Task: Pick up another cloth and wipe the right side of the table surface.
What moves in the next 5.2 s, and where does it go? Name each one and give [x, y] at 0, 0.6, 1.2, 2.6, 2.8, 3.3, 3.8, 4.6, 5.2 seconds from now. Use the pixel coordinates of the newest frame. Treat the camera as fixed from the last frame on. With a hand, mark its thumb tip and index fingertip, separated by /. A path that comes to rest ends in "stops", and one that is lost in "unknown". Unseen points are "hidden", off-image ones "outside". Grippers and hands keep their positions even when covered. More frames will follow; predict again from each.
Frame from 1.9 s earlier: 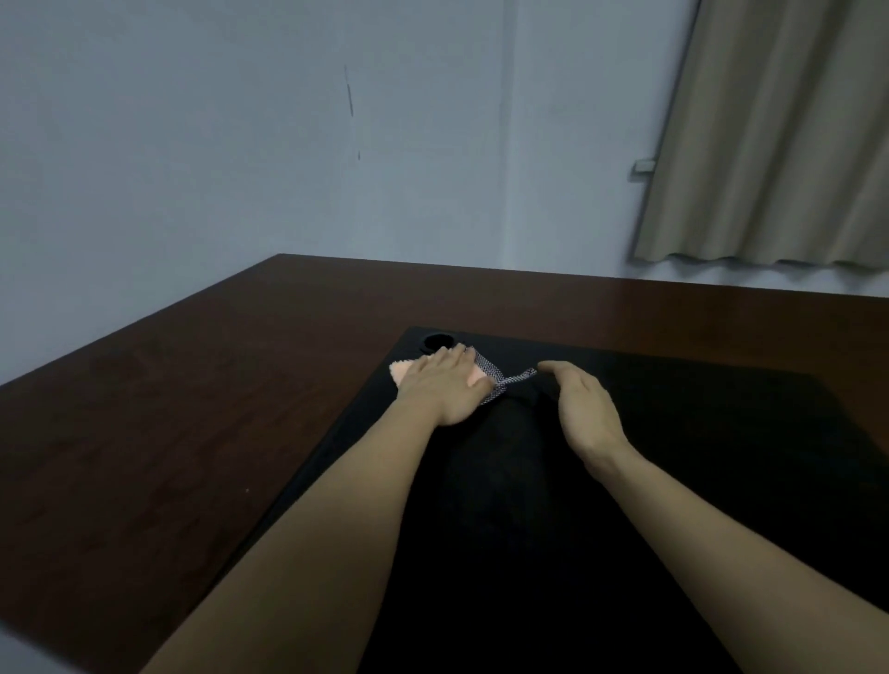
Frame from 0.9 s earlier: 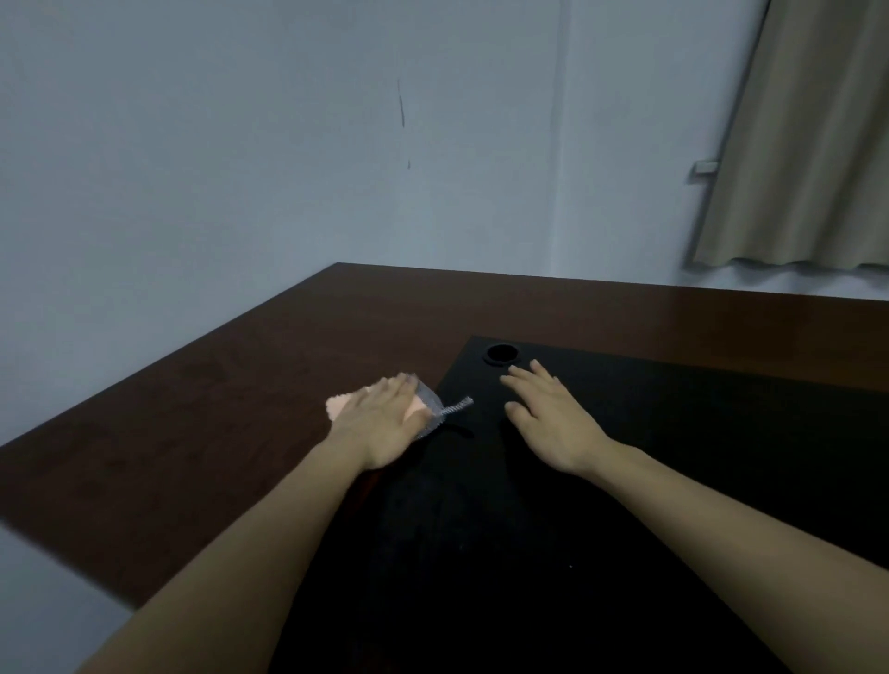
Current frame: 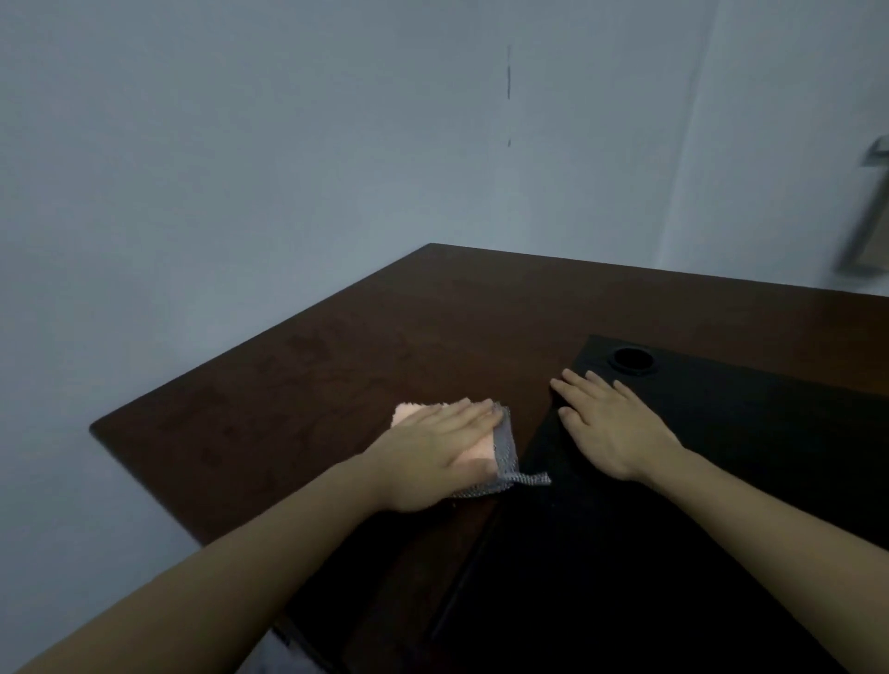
peach cleaning cloth with checkered trim: [456, 445] [425, 405] [406, 338] [379, 305] [371, 298] [373, 321] [374, 332] [324, 351] [339, 343]
left hand: [492, 460]/[494, 402] [465, 413]/[462, 370] [441, 333]/[427, 312] [406, 301]/[396, 287] [402, 293]/[386, 281] [400, 321]/[404, 305] [405, 335]/[407, 315] [354, 352]/[360, 332] [367, 346]/[374, 328]
right hand: [560, 403]/[552, 373] [492, 359]/[483, 340] [482, 369]/[472, 349] stops

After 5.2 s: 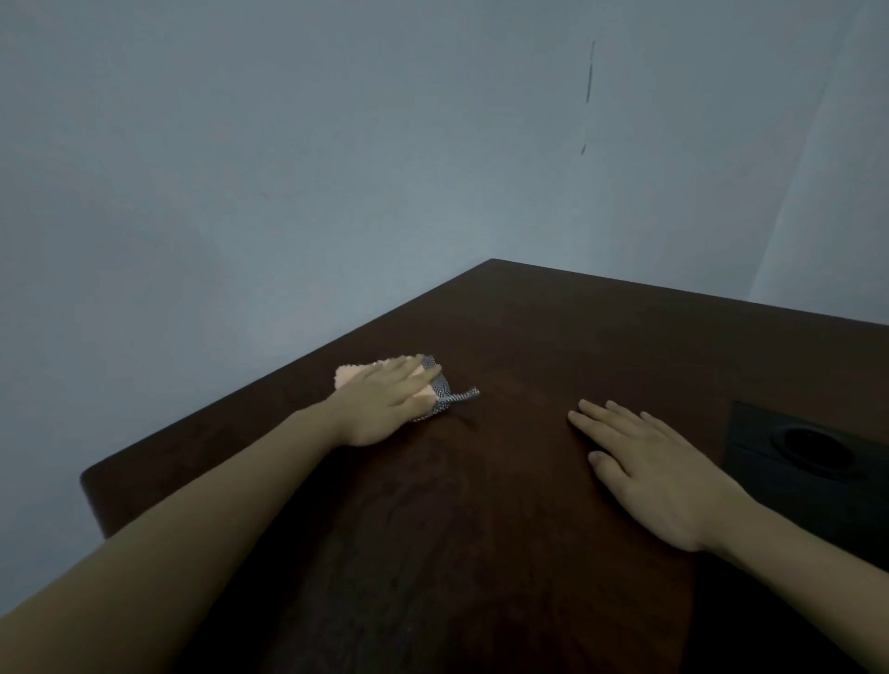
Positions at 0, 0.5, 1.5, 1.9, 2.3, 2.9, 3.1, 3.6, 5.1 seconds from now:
peach cleaning cloth with checkered trim: [393, 385] [385, 369] [402, 393] [351, 351] [372, 389] [333, 356] [342, 385] [312, 362] [432, 406]
left hand: [432, 397]/[434, 365] [424, 370]/[424, 345] [446, 405]/[447, 372] [387, 347]/[380, 326] [397, 398]/[409, 370] [366, 354]/[353, 338] [375, 389]/[370, 359] [344, 358]/[331, 338] [480, 409]/[462, 376]
right hand: [586, 443]/[566, 401] [586, 443]/[566, 401] [586, 444]/[566, 401] [587, 444]/[567, 403] [586, 445]/[566, 402] [587, 445]/[566, 404] [588, 445]/[569, 403] [588, 444]/[569, 403] [695, 462]/[669, 420]

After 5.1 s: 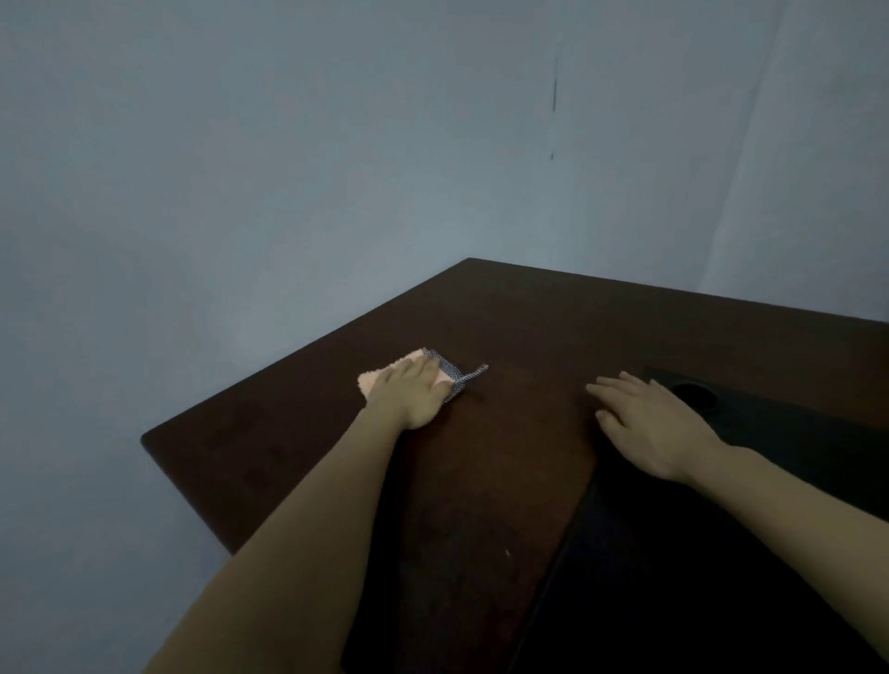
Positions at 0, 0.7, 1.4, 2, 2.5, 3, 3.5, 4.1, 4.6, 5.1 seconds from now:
peach cleaning cloth with checkered trim: [411, 379] [318, 419] [227, 405] [206, 426] [295, 502] [331, 451] [367, 512] [397, 482] [485, 481] [480, 578]
left hand: [447, 380]/[435, 356] [354, 420]/[345, 392] [259, 403]/[252, 379] [243, 423]/[241, 394] [330, 517]/[344, 459] [369, 453]/[363, 415] [292, 459]/[307, 427] [305, 450]/[322, 417] [298, 448]/[323, 422] [303, 457]/[327, 424]
right hand: [596, 407]/[585, 380] [556, 443]/[540, 408] [412, 439]/[404, 409] [413, 438]/[403, 408] [431, 428]/[411, 400] [614, 430]/[584, 406] [418, 480]/[406, 431] [353, 494]/[357, 445] [435, 491]/[447, 440] [438, 615]/[435, 517]

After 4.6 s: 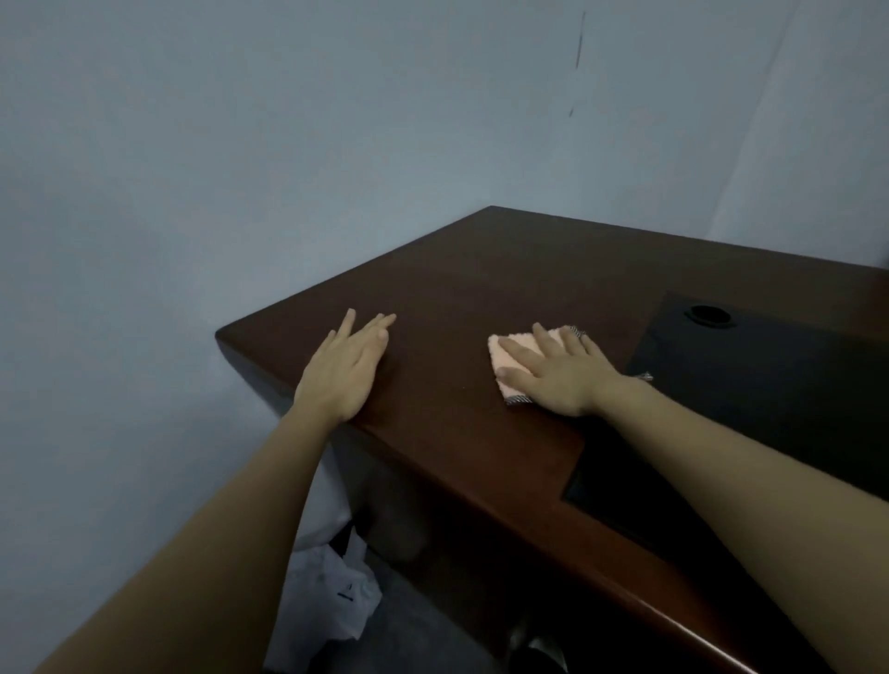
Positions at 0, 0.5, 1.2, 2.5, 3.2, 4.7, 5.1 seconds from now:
peach cleaning cloth with checkered trim: [539, 364] [550, 417] [618, 415] [690, 508] [691, 514] outside [760, 574]
left hand: [381, 325]/[394, 313] [386, 333]/[396, 316] [485, 372]/[499, 345] [490, 379]/[500, 356] [491, 381]/[500, 355] [634, 437]/[643, 412] [629, 432]/[636, 408]
right hand: [498, 368]/[502, 334] [524, 433]/[505, 380] [586, 427]/[566, 374] [672, 539]/[616, 449] [678, 541]/[618, 450] outside/[879, 462] [724, 599]/[679, 502]

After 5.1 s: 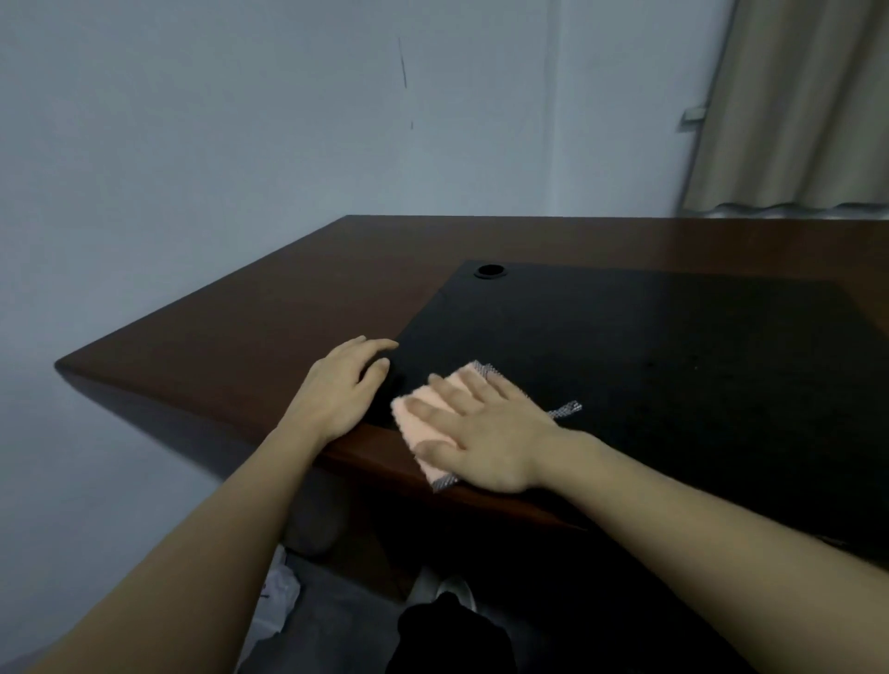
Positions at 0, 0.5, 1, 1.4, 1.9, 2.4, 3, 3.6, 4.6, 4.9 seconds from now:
peach cleaning cloth with checkered trim: [454, 422] [600, 366] [673, 433] [570, 465] [725, 349] [785, 357] [793, 431] [601, 368] [644, 317] [685, 408]
left hand: [381, 356]/[395, 341] [384, 357]/[393, 341] [411, 354]/[425, 335] [487, 354]/[501, 335] [530, 342]/[543, 319] [533, 343]/[544, 309] [534, 351]/[547, 327] [525, 344]/[521, 321] [531, 342]/[520, 304] [538, 346]/[529, 313]
right hand: [422, 440]/[410, 393] [563, 372]/[563, 335] [644, 448]/[613, 389] [537, 488]/[519, 420] [676, 350]/[685, 319] [743, 359]/[742, 324] [752, 437]/[731, 385] [589, 378]/[571, 339] [613, 324]/[607, 298] [671, 427]/[635, 377]

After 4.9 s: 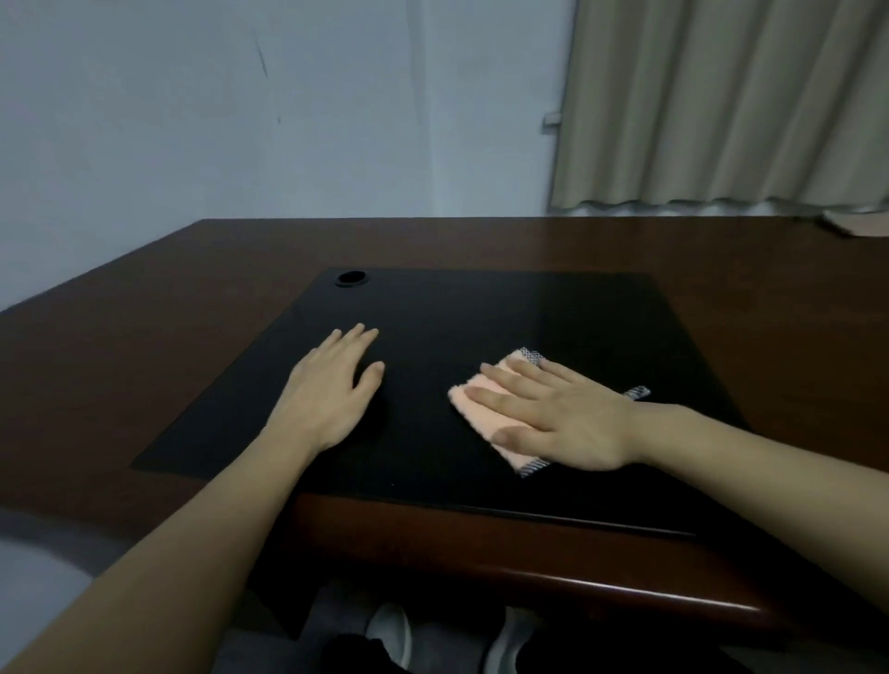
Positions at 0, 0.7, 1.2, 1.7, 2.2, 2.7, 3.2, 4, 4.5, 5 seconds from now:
peach cleaning cloth with checkered trim: [511, 409] [607, 450] [592, 435] [650, 475] [782, 468] [639, 422] [574, 405] [720, 398] [615, 478] [785, 490]
left hand: [379, 359]/[373, 324] [397, 364]/[399, 334] [472, 376]/[478, 349] [472, 380]/[481, 353] [471, 383]/[486, 353] [484, 358]/[492, 334] [506, 355]/[510, 327] [509, 359]/[514, 328] [510, 367]/[523, 338] [575, 373]/[597, 356]
right hand: [497, 430]/[470, 382] [589, 475]/[553, 411] [559, 452]/[546, 394] [599, 492]/[594, 420] [737, 467]/[726, 406] [615, 435]/[598, 379] [551, 419]/[537, 369] [696, 408]/[681, 360] [582, 492]/[575, 421] [724, 488]/[725, 422]

